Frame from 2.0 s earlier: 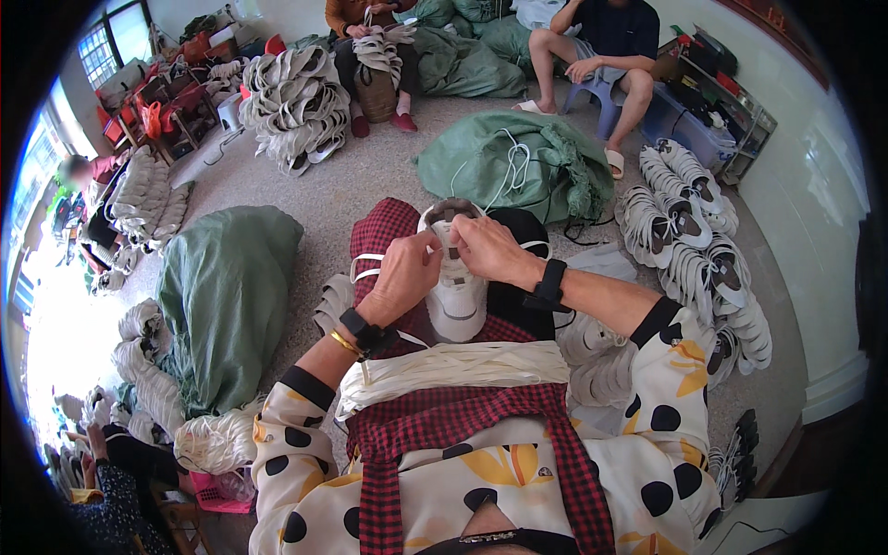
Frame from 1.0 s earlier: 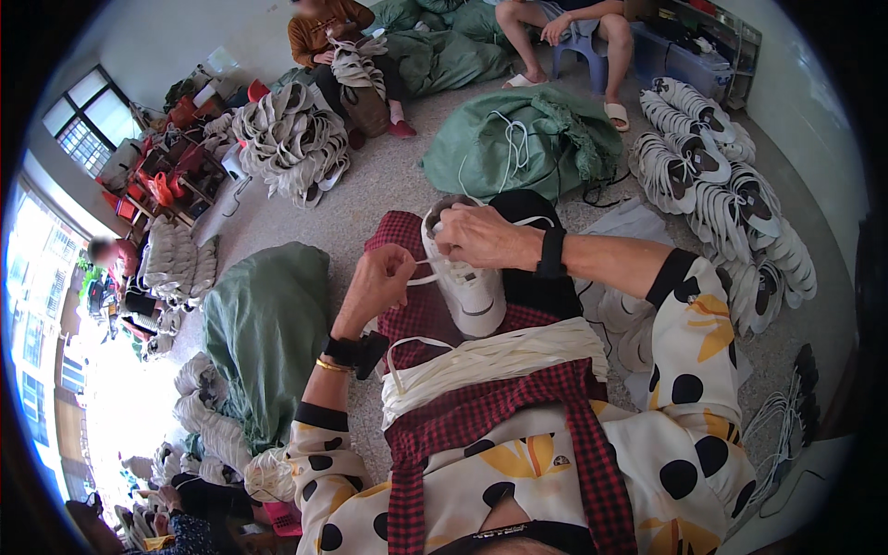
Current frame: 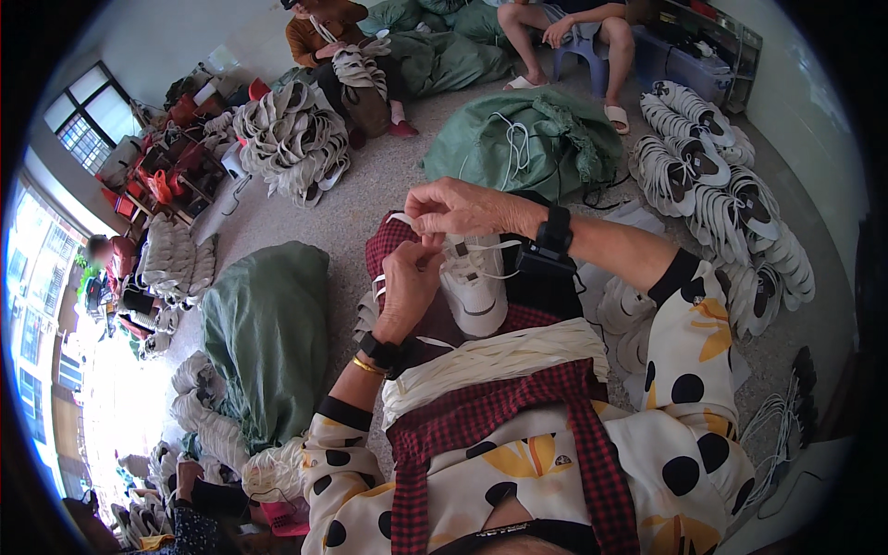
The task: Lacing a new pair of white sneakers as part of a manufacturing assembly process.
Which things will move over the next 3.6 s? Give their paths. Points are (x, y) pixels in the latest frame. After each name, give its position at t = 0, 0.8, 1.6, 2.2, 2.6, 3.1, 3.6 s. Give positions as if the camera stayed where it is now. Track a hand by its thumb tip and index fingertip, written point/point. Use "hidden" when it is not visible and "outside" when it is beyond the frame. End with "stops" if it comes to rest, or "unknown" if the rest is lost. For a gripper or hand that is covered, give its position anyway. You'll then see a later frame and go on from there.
white sneaker upper: (472, 273) (469, 254) (472, 274) stops
white flat shoelace: (466, 264) (473, 252) (475, 267) (473, 264) (475, 258) (491, 246) (464, 252)
left hand: (442, 255)/(437, 251) (451, 254)/(444, 257) (444, 250)/(439, 251) (449, 253)/(445, 251) (446, 245)/(444, 243) (440, 265)/(434, 268) (374, 247)/(367, 250)
right hand: (421, 228)/(423, 229) (458, 336)/(453, 324) (483, 247)/(486, 246) (478, 245)/(480, 240) (486, 223)/(483, 221) (655, 196)/(649, 192) (495, 232)/(508, 232)

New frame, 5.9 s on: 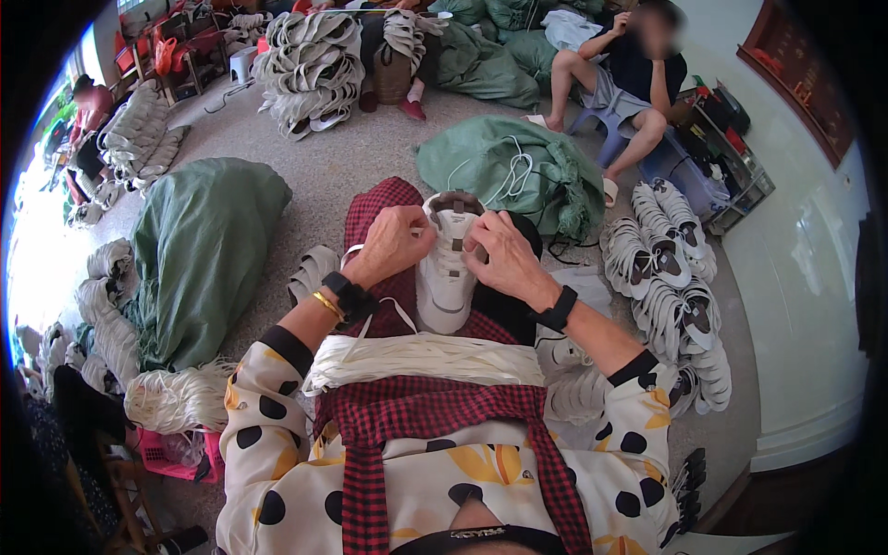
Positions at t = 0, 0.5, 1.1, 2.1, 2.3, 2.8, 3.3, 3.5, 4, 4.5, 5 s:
left hand: (429, 230)/(421, 228) (431, 234)/(424, 232) (433, 239)/(428, 238) (377, 233)/(370, 240) (390, 237)/(382, 234) (412, 251)/(409, 240) (336, 216)/(341, 211) (282, 205)/(288, 199) (174, 204)/(180, 195) (326, 198)/(336, 186) (416, 239)/(417, 236)
right hand: (473, 253)/(475, 247) (477, 259)/(477, 254) (470, 256)/(470, 240) (472, 245)/(472, 237) (494, 245)/(494, 231) (495, 256)/(500, 247) (504, 253)/(505, 251) (537, 254)/(534, 247) (678, 252)/(675, 246) (559, 235)/(556, 229) (484, 249)/(487, 248)

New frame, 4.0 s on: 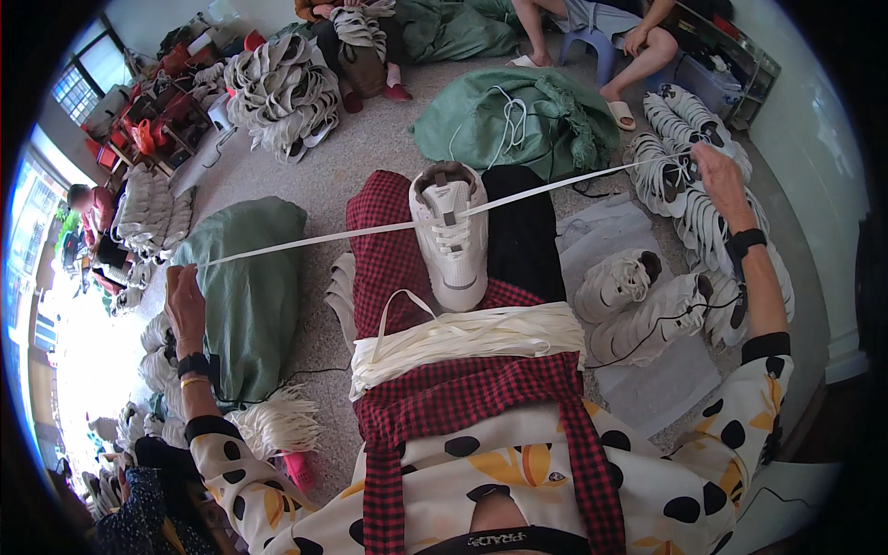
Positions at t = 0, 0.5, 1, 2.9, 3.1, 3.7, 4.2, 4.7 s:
white flat shoelace: (450, 225) (449, 227) (448, 228) (446, 224) (454, 220) (451, 219) (455, 222) (467, 220)
left hand: (188, 275)/(191, 265) (315, 219)/(320, 205) (414, 226)/(416, 223) (356, 211)/(368, 210) (397, 217)/(401, 207) (416, 230)/(412, 238) (431, 238)/(417, 224) (454, 210)/(455, 205)
right hand: (696, 156)/(691, 150) (557, 175)/(552, 170) (485, 214)/(489, 212) (518, 161)/(517, 155) (598, 153)/(600, 151) (487, 181)/(483, 173) (497, 159)/(503, 155) (480, 217)/(470, 192)

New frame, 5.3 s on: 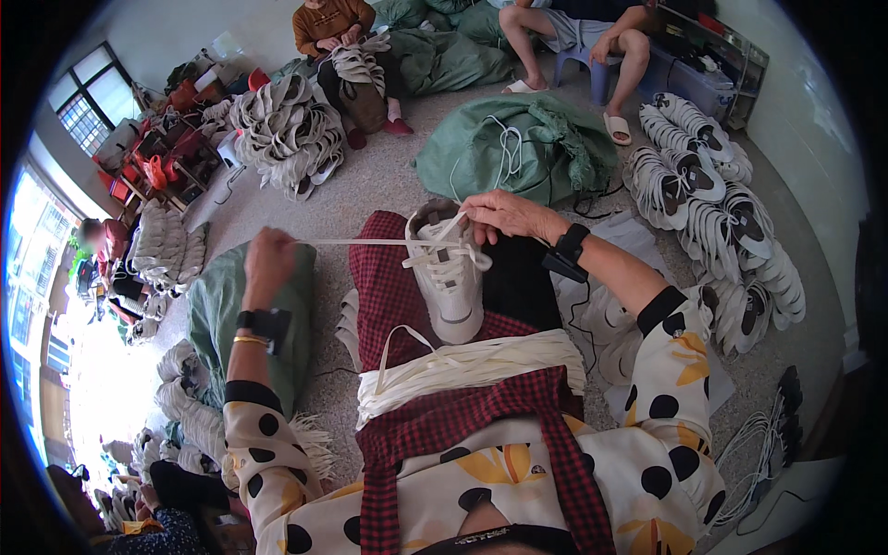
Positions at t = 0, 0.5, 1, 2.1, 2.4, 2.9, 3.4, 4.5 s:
white flat shoelace: (444, 251) (444, 252) (444, 254) (446, 250) (448, 250) (446, 250) (445, 252) (465, 250)
left hand: (287, 245)/(287, 244) (366, 253)/(369, 241) (410, 273)/(411, 258) (399, 259)/(394, 245) (342, 266)/(344, 256) (296, 267)/(300, 259) (377, 222)/(384, 213) (451, 235)/(457, 230)
right hand: (466, 214)/(463, 225) (491, 249)/(475, 238) (488, 233)/(480, 228) (499, 213)/(496, 208) (537, 207)/(535, 200) (594, 183)/(594, 183) (592, 177)/(590, 169) (478, 231)/(485, 224)

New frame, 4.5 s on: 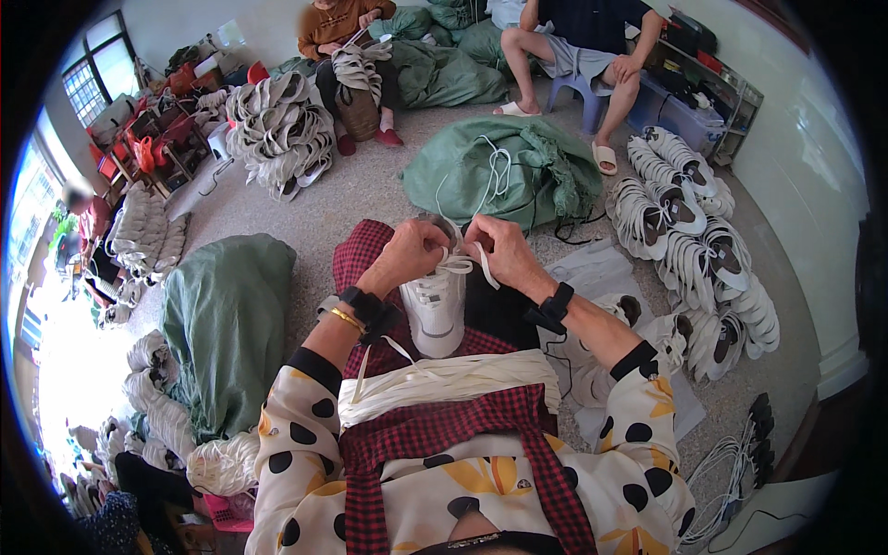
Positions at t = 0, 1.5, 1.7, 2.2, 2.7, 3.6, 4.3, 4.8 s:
white flat shoelace: (451, 266) (434, 261) (418, 273) (418, 274) (423, 275) (415, 284) (412, 281) (417, 276)
left hand: (438, 251)/(444, 245) (342, 244)/(344, 233) (331, 308)/(340, 304) (397, 258)/(403, 250) (394, 258)/(395, 253) (389, 273)/(391, 264) (386, 260)/(387, 260) (395, 260)/(392, 258)
right hand: (466, 248)/(473, 242) (487, 232)/(473, 224) (455, 231)/(436, 229) (424, 247)/(411, 234) (424, 256)/(416, 242) (413, 260)/(406, 247) (409, 261)/(402, 248) (422, 255)/(414, 244)

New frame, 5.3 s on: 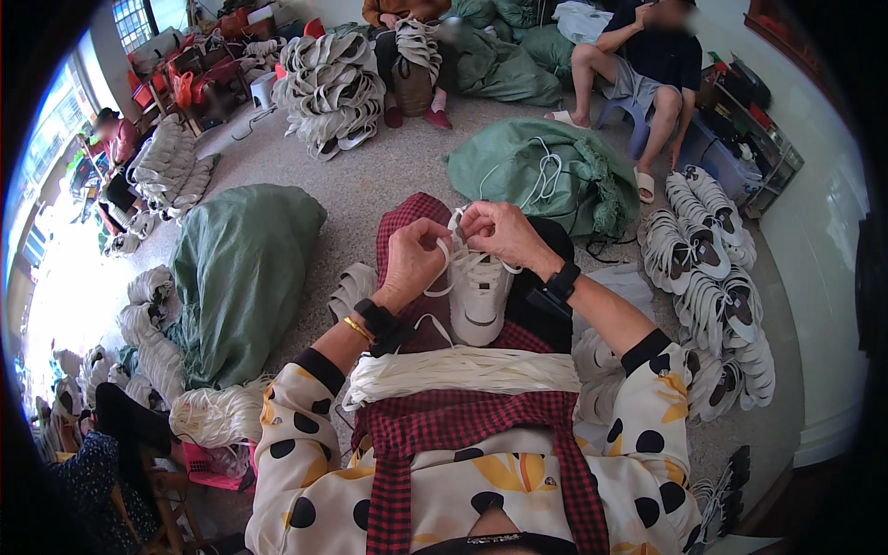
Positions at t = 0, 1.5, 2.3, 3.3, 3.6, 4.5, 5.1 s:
white sneaker upper: (479, 284) (474, 280) (565, 235) (492, 274) (583, 191) (530, 262) (547, 196)
white flat shoelace: (463, 259) (474, 258) (599, 198) (500, 246) (615, 200) (580, 233) hidden
white sneaker upper: hidden hidden (476, 284) (436, 254) (381, 179) (352, 176) (424, 166)
left hand: (447, 239)/(444, 238) (410, 240)/(417, 226) (472, 226)/(469, 231) (405, 189)/(417, 190) (323, 191)/(340, 185) (308, 189)/(305, 189) (398, 183)/(388, 147)
right hand: (472, 242)/(467, 228) (474, 234)/(486, 228) (581, 190)/(568, 199) (504, 171)/(513, 195) (604, 181)/(597, 163) (576, 215)/(560, 214) (589, 140)/(570, 157)

